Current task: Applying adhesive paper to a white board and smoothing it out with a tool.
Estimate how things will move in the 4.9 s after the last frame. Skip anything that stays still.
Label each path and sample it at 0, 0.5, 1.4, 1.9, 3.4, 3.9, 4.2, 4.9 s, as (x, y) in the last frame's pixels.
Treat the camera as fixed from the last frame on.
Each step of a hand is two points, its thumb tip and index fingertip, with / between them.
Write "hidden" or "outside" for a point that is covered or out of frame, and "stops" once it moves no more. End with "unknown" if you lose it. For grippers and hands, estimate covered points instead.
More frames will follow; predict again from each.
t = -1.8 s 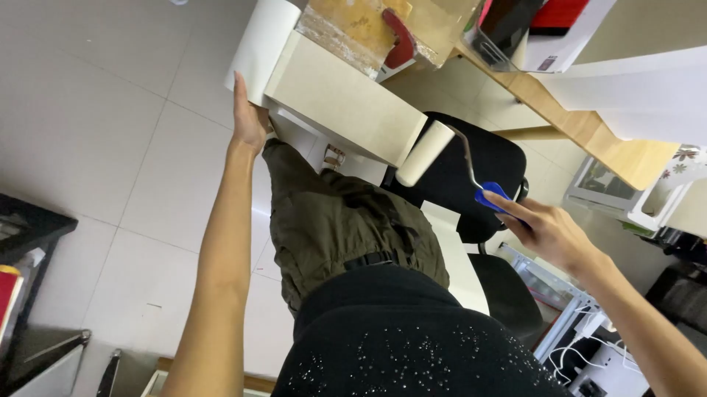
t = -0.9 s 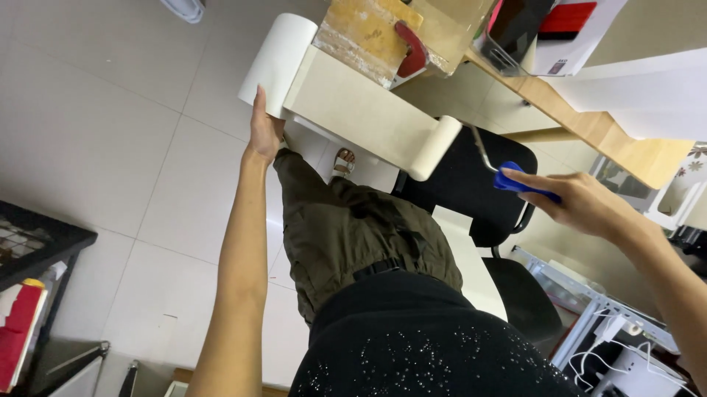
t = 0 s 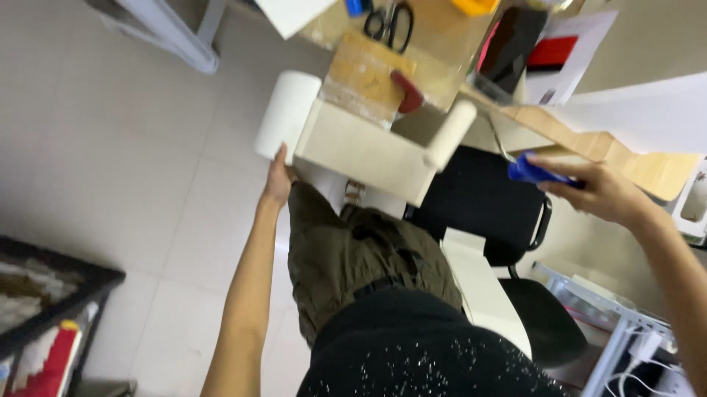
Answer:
paint roller with blue handle: (504, 152) (438, 32) stops
white paper-covered board box: (351, 148) (332, 133) (390, 143) (390, 147) (334, 133) (331, 129) (344, 139) (377, 150)
left hand: (284, 144)/(305, 140) (301, 173)/(291, 142) (303, 109)/(315, 86) (314, 103)/(327, 79) (390, 146)/(395, 110) (348, 120)/(357, 94) (267, 102)/(268, 106) (316, 76)/(313, 68)
right hand: (548, 189)/(529, 156) (377, 82)/(371, 11) (455, 187)/(464, 191) (454, 192)/(457, 192) (423, 168)/(389, 152) (351, 153)/(367, 127) (324, 150)/(351, 127) (325, 122)/(337, 97)

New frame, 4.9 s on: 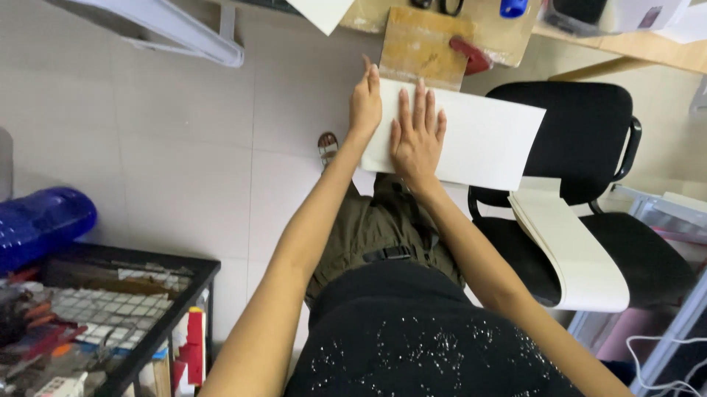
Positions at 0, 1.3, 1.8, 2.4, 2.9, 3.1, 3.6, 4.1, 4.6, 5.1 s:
white paper-covered board box: (453, 135) (438, 129) (443, 128) (444, 124) (448, 125) (450, 126) (446, 117) (449, 129) stops
blue squeegee with black edge: hidden (386, 120) (358, 139) (413, 129) (410, 79) (365, 68) (460, 96) (425, 113) (390, 130) (457, 150)
left hand: (374, 68)/(365, 55) (379, 160)/(358, 106) (381, 161)/(363, 108) (383, 151)/(363, 98) (404, 112)/(370, 81) (394, 112)/(376, 94) (365, 48)/(414, 83) (386, 57)/(412, 81) (398, 82)/(402, 85) (394, 79)/(390, 101)
right hand: (395, 119)/(404, 89) (388, 129)/(395, 110) (366, 139)/(364, 129) (409, 135)/(417, 117) (409, 85)/(411, 69) (372, 80)/(368, 62) (455, 110)/(461, 105) (417, 123)/(426, 118) (382, 135)/(397, 126) (453, 147)/(478, 145)

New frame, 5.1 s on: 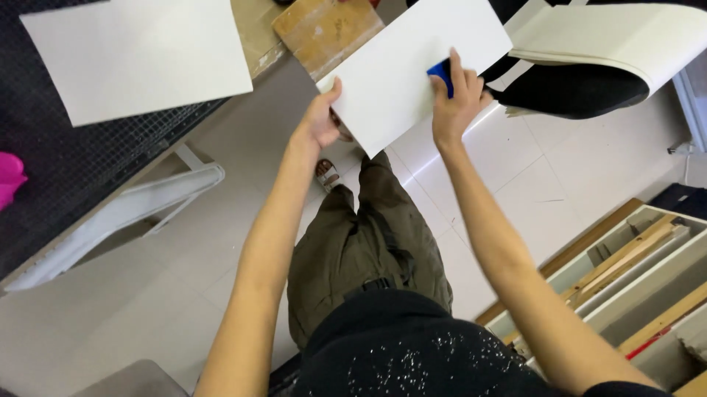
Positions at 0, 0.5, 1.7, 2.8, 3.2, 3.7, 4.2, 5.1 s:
white paper-covered board box: (413, 66) (413, 63) (415, 62) (398, 73) (381, 87) (372, 93) (379, 88) (365, 118)
blue squeegee with black edge: (442, 75) hidden (336, 80) (375, 129) (337, 95) (416, 35) (337, 140) (438, 87)
left hand: (340, 78)/(353, 96) (335, 70)/(343, 87) (307, 77)/(355, 73) (319, 121)/(303, 124) (330, 117)/(328, 108) (330, 125)/(321, 114) (332, 121)/(324, 111) (385, 92)/(417, 64)
right hand: (435, 74)/(453, 52) (346, 135)/(341, 137) (336, 89)/(337, 66) (369, 135)/(382, 117) (340, 95)/(338, 73) (407, 37)/(427, 12) (334, 147)/(332, 133) (431, 86)/(436, 74)

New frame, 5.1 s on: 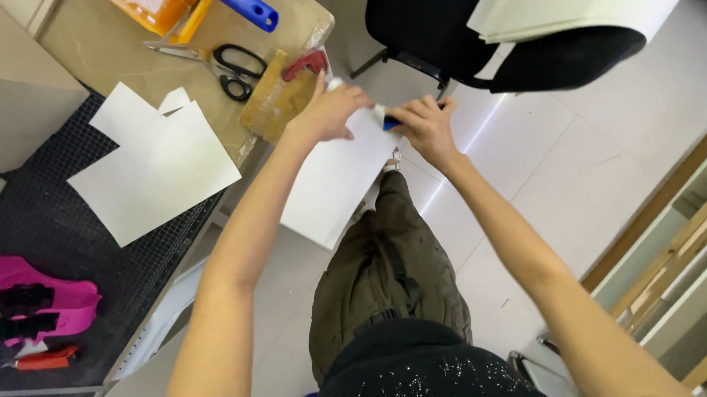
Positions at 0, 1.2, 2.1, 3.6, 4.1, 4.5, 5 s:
white paper-covered board box: (340, 168) (332, 156) (330, 160) (332, 155) (336, 153) stops
blue squeegee with black edge: (394, 121) (330, 101) (323, 111) (329, 152) (382, 118) (392, 139) (391, 125)
left hand: (350, 139)/(372, 105) (338, 134)/(314, 123) (316, 183)/(275, 168) (307, 181)/(287, 172) (311, 182)/(289, 169) (314, 182)/(290, 169) (346, 157)/(360, 124)
right hand: (388, 123)/(388, 111) (329, 100)/(320, 92) (332, 114)/(318, 99) (333, 157)/(323, 143) (383, 122)/(384, 104) (387, 140)/(407, 123) (389, 130)/(388, 113)

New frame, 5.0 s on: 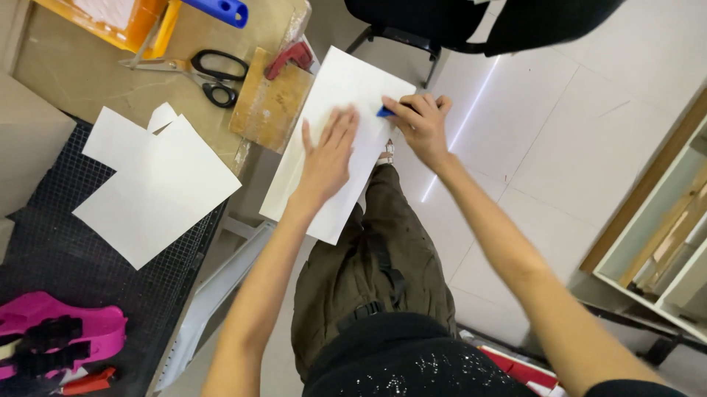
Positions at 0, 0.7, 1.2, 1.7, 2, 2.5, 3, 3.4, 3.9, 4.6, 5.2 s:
white paper-covered board box: (337, 143) (334, 151) (332, 147) (334, 145) (334, 143) (329, 143) (323, 146) (343, 113) (342, 103) (331, 106) (350, 104)
blue squeegee with black edge: (389, 110) (352, 86) (330, 72) (358, 63) (326, 69) (296, 166) (374, 99) (368, 116) (326, 190) (293, 172) (397, 72)
left hand: (347, 150)/(356, 114) (350, 131)/(335, 84) (351, 125)/(329, 79) (351, 129)/(330, 79) (350, 124)/(319, 53) (296, 204)/(275, 209) (284, 196)/(276, 191) (292, 169)/(290, 166) (278, 141)/(316, 143) (248, 161)/(289, 145) (288, 146)/(287, 137)
right hand: (387, 115)/(384, 98) (352, 85)/(344, 82) (329, 73)/(322, 71) (350, 79)/(342, 51) (322, 74)/(310, 58) (305, 170)/(291, 162) (371, 100)/(370, 77) (372, 119)/(369, 99) (329, 183)/(321, 188) (293, 174)/(277, 170) (387, 74)/(400, 46)

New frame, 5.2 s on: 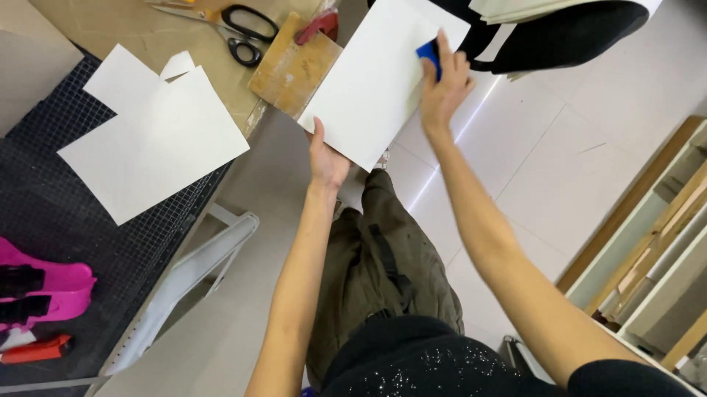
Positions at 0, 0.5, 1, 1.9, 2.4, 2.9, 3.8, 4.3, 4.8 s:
white paper-covered board box: (382, 79) (378, 80) (341, 146) (336, 146) (335, 152) (337, 146) (394, 218) outside outside
blue squeegee with black edge: (431, 57) (424, 97) (416, 120) (397, 74) (363, 66) (339, 58) (302, 252) (284, 343) outside
left hand: (314, 110)/(311, 104) (311, 128)/(305, 106) (356, 85)/(329, 110) (417, 113)/(361, 63) (420, 115)/(350, 76) (401, 110)/(339, 92) (357, 295)/(359, 271) outside outside
right hand: (421, 57)/(438, 33) (417, 98)/(434, 78) (415, 102)/(407, 92) (393, 77)/(390, 68) (374, 56)/(359, 59) (353, 50)/(336, 53) (445, 198)/(447, 183) (243, 343)/(271, 352) outside

